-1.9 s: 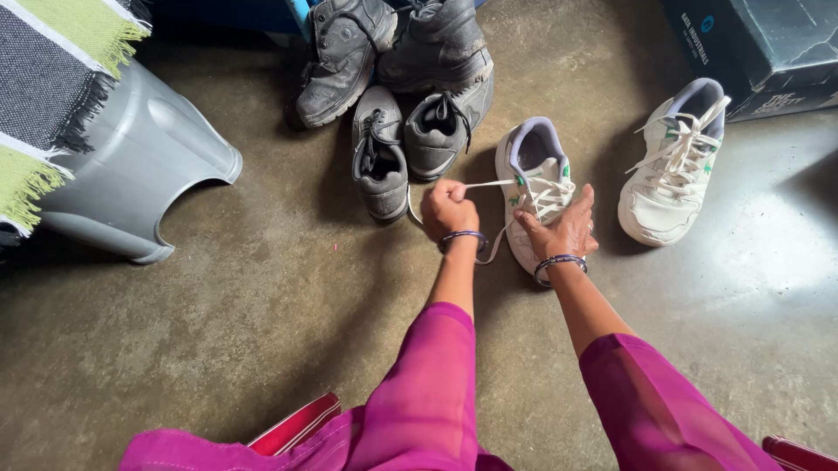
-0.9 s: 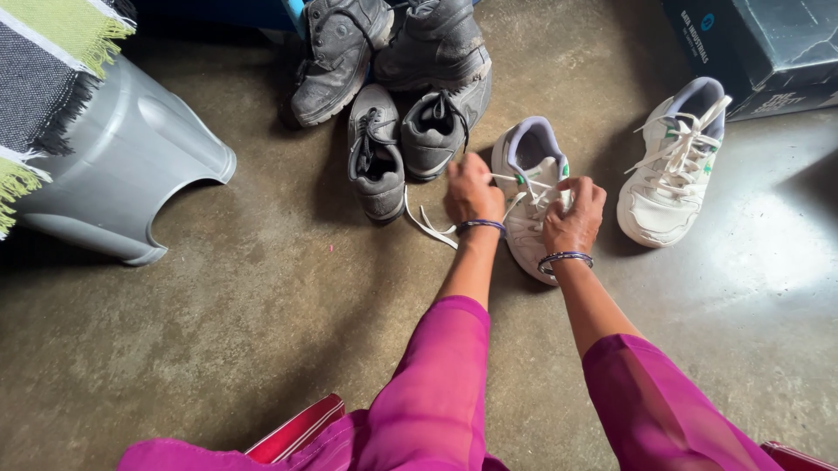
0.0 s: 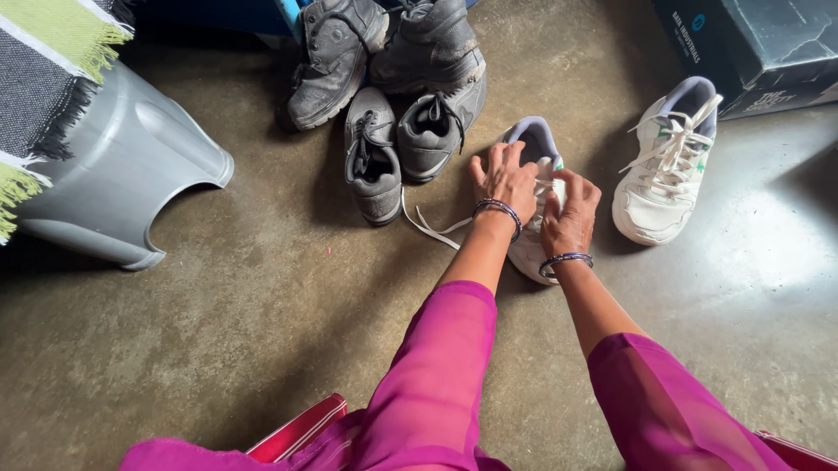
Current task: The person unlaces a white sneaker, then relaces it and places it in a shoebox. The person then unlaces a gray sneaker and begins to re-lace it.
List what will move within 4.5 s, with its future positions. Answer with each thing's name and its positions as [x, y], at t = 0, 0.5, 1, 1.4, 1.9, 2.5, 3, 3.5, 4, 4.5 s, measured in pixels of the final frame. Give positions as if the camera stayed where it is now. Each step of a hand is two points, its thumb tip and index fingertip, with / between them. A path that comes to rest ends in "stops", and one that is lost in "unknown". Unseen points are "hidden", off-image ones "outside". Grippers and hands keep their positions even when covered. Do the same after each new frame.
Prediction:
white shoelace: [541, 196] [528, 194] [522, 193] [521, 193] [519, 191] [523, 193] [532, 190] [533, 186] [528, 186] [528, 191]
left hand: [524, 187]/[533, 177] [508, 167]/[502, 170] [520, 178]/[517, 187] [508, 175]/[511, 175] [494, 167]/[505, 188] [518, 182]/[514, 187] [503, 173]/[501, 173] [498, 168]/[499, 162] [496, 164]/[492, 160] [515, 173]/[509, 176]
right hand: [554, 197]/[559, 173] [542, 184]/[543, 181] [533, 189]/[541, 181] [534, 185]/[537, 180] [534, 178]/[534, 177] [536, 182]/[531, 176] [557, 194]/[564, 182] [544, 214]/[572, 186] [548, 183]/[554, 167] [541, 165]/[542, 182]

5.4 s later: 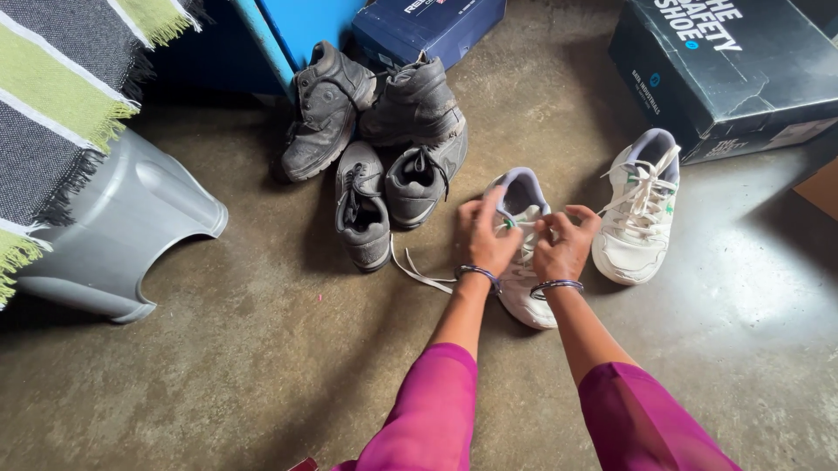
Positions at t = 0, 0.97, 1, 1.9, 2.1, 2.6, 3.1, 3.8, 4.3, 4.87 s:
white shoelace: [525, 238] [541, 247] [541, 248] [528, 243] [524, 243] [519, 248] [522, 249] [509, 240] stops
left hand: [512, 229]/[499, 194] [534, 232]/[539, 234] [535, 232]/[539, 235] [524, 223]/[520, 225] [521, 231]/[505, 225] [506, 227]/[502, 223] [506, 224]/[505, 210] [487, 226]/[485, 221] [490, 228]/[488, 227] [504, 217]/[500, 234]
right hand: [544, 224]/[545, 222] [591, 220]/[569, 232] [596, 221]/[575, 232] [540, 223]/[534, 226] [528, 221]/[526, 227] [523, 232]/[526, 237] [544, 223]/[551, 221] [524, 229]/[530, 229] [518, 230]/[525, 229] [519, 240]/[551, 209]

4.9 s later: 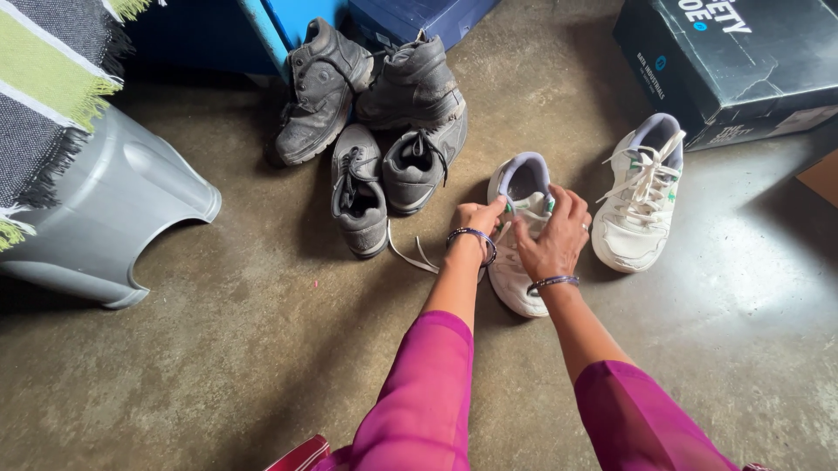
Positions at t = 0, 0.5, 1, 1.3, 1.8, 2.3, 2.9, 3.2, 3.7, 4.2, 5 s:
white shoelace: [509, 225] [516, 222] [513, 219] [518, 228] [513, 229] [528, 215] [558, 218] [520, 225] [535, 227] [529, 232] [534, 225]
left hand: [502, 198]/[497, 216] [485, 195]/[481, 207] [465, 204]/[460, 195] [505, 230]/[490, 227] [538, 233]/[536, 231] [529, 275]/[528, 242] [553, 209]/[561, 210] [485, 215]/[482, 210] [537, 211]/[536, 209] [533, 220]/[532, 213] [534, 208]/[537, 206]
right hand: [517, 221]/[550, 189] [496, 243]/[561, 210] [499, 243]/[561, 213] [538, 237]/[558, 219] [540, 217]/[528, 223] [580, 197]/[582, 220] [585, 181]/[578, 207] [583, 192]/[581, 221] [551, 209]/[548, 228] [537, 214]/[542, 213] [536, 211]/[562, 212]

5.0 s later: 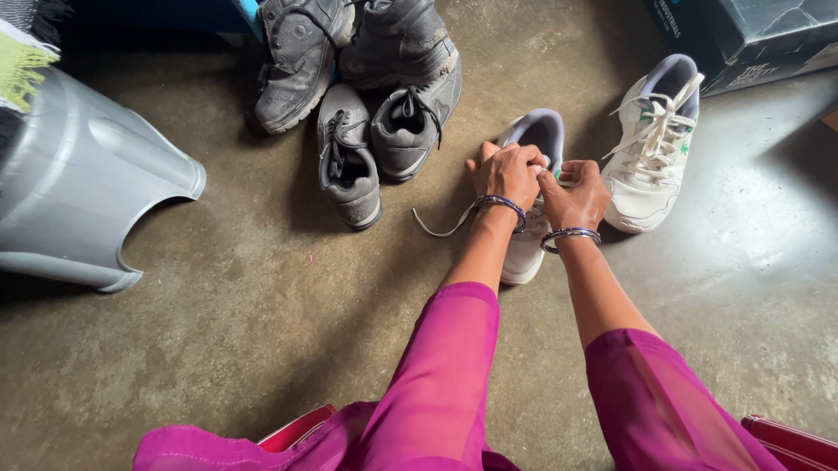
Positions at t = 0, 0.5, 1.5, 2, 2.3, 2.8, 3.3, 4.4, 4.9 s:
white shoelace: [537, 186] [538, 191] [549, 181] [559, 169] [542, 183] [522, 186] [525, 186] [521, 145] [530, 115]
left hand: [538, 167]/[540, 166] [543, 173]/[541, 167] [542, 186]/[536, 169] [546, 196]/[539, 150] [536, 181]/[530, 140] [495, 175]/[490, 169] [533, 124]/[519, 121] [521, 91]/[542, 96] [473, 107]/[473, 108]
right hand: [539, 171]/[567, 171] [539, 178]/[556, 165] [639, 141]/[631, 143] [680, 156]/[670, 159] [594, 161]/[598, 172] [572, 144]/[570, 164] [565, 103]/[566, 72] [542, 120]/[550, 96] [599, 107]/[611, 100]

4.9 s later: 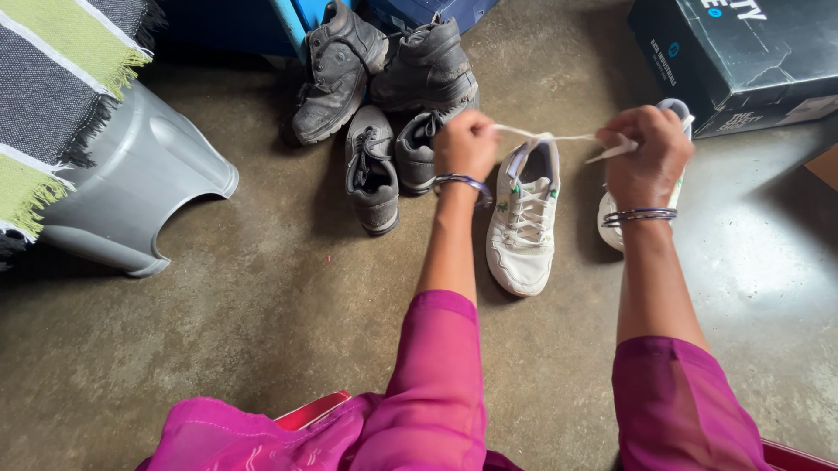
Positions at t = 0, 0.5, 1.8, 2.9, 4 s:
white shoelace: [542, 139] [524, 192] [533, 193] [541, 195] [549, 167]
left hand: [491, 130]/[491, 131] [442, 198]/[422, 178] [478, 174]/[474, 171] [493, 178]/[491, 179] [559, 142]/[569, 143]
right hand: [603, 135]/[614, 129] [604, 197]/[610, 182] [608, 173]/[610, 190] [667, 196]/[659, 199] [566, 145]/[564, 142]

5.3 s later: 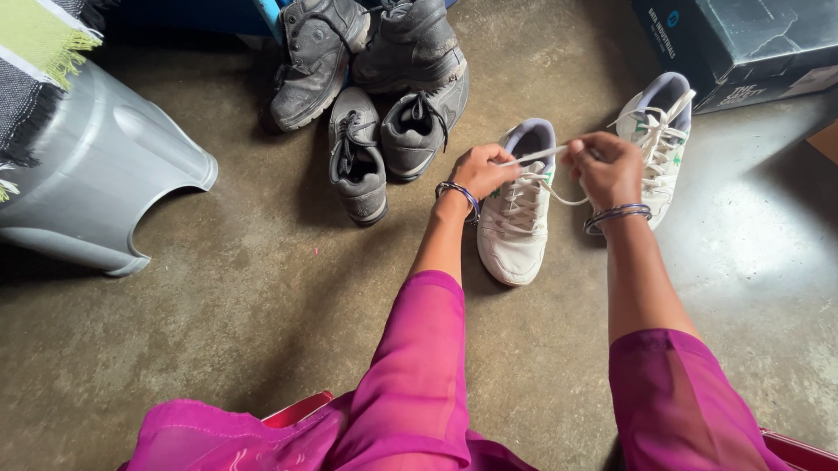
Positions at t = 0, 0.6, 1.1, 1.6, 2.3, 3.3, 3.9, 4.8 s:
left hand: [520, 166]/[517, 166] [515, 139]/[527, 146] [505, 140]/[517, 144] [532, 155]/[535, 144] [425, 174]/[419, 155] [486, 156]/[488, 154] [499, 166]/[506, 148] [517, 177]/[516, 166]
right hand: [573, 143]/[568, 149] [536, 165]/[533, 158] [534, 161]/[529, 155] [543, 145]/[544, 133] [650, 166]/[653, 155] [564, 184]/[569, 188] [554, 193]/[569, 178] [539, 192]/[547, 169]

